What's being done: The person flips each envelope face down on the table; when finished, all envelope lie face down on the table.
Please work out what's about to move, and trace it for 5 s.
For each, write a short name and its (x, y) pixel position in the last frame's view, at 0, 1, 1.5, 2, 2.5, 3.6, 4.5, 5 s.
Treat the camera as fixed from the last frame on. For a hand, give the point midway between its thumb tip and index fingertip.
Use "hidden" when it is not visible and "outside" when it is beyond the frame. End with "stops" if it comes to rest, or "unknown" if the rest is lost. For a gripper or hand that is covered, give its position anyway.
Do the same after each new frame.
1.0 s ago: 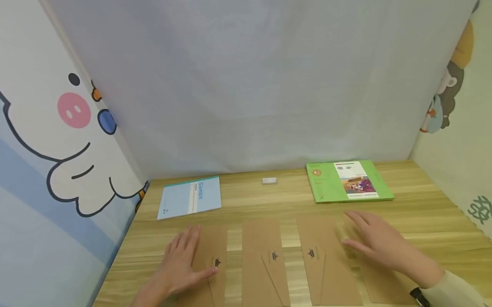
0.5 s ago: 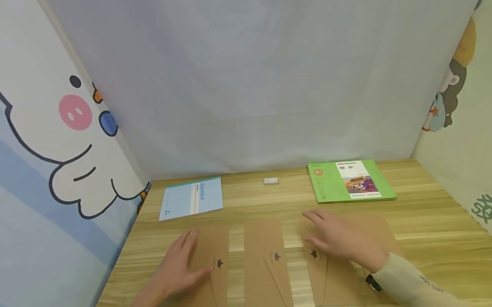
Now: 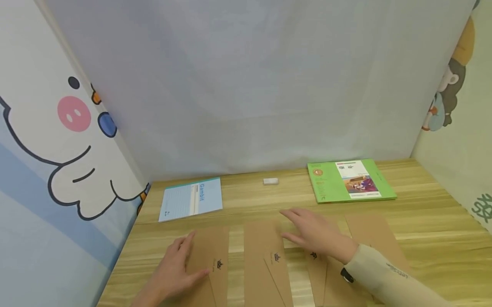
left hand: (202, 243) (195, 256) (196, 255) (197, 258) (195, 257) (190, 250) (191, 241) (192, 239)
right hand: (276, 218) (239, 248) (231, 264) (231, 267) (231, 266) (229, 267) (218, 261) (209, 257)

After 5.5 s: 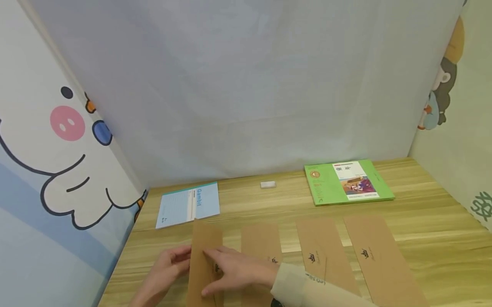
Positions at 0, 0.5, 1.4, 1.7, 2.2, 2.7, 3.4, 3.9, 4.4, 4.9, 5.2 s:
left hand: (198, 246) (208, 246) (207, 247) (208, 248) (199, 251) (190, 254) (190, 256) (190, 256) (190, 256) (212, 251) (225, 254)
right hand: (203, 261) (203, 258) (207, 248) (211, 248) (216, 250) (222, 257) (222, 271) (223, 270) (223, 266) (237, 248) (248, 249)

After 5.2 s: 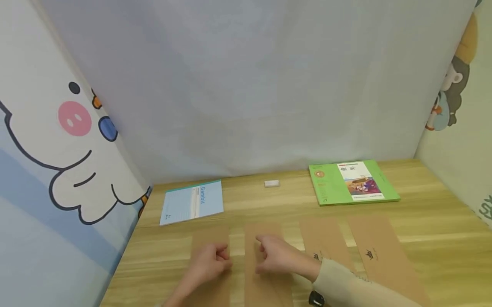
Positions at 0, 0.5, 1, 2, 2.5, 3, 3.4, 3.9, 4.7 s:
left hand: (229, 252) (239, 257) (241, 256) (243, 253) (242, 250) (243, 247) (244, 243) (244, 240) (252, 236)
right hand: (252, 247) (277, 257) (284, 261) (284, 263) (284, 262) (281, 261) (277, 259) (272, 254) (257, 249)

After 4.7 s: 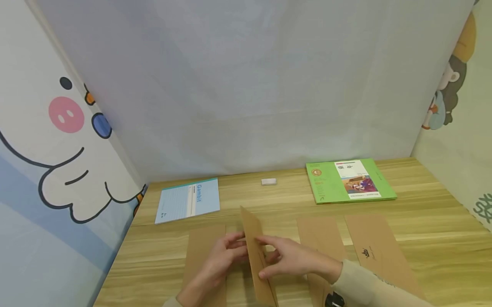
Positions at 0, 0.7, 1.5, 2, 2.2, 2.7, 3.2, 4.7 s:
left hand: (249, 234) (253, 241) (252, 238) (244, 242) (241, 243) (239, 246) (239, 246) (277, 245)
right hand: (253, 247) (256, 242) (266, 240) (270, 243) (271, 246) (275, 251) (276, 253) (309, 244)

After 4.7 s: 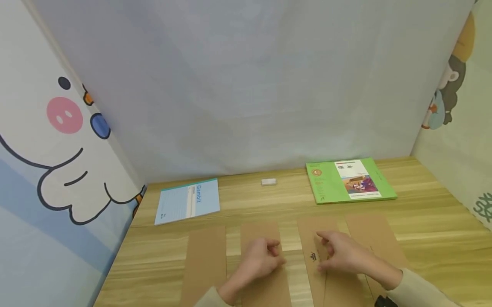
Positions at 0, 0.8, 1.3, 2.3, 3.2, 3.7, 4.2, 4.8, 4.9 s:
left hand: (278, 246) (297, 260) (296, 264) (300, 266) (311, 249) (314, 243) (317, 237) stops
right hand: (310, 244) (332, 244) (332, 242) (333, 240) (333, 233) (325, 235) (319, 238) (315, 238) (315, 238)

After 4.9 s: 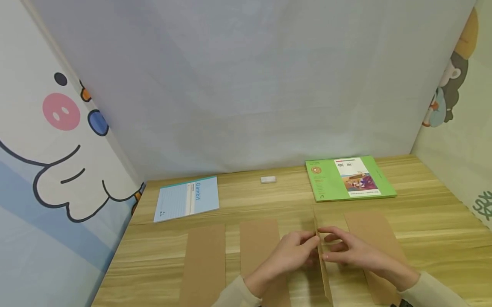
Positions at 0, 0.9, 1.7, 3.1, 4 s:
left hand: (314, 234) (296, 235) (293, 249) (289, 260) (337, 254)
right hand: (314, 236) (321, 241) (323, 246) (323, 247) (361, 237)

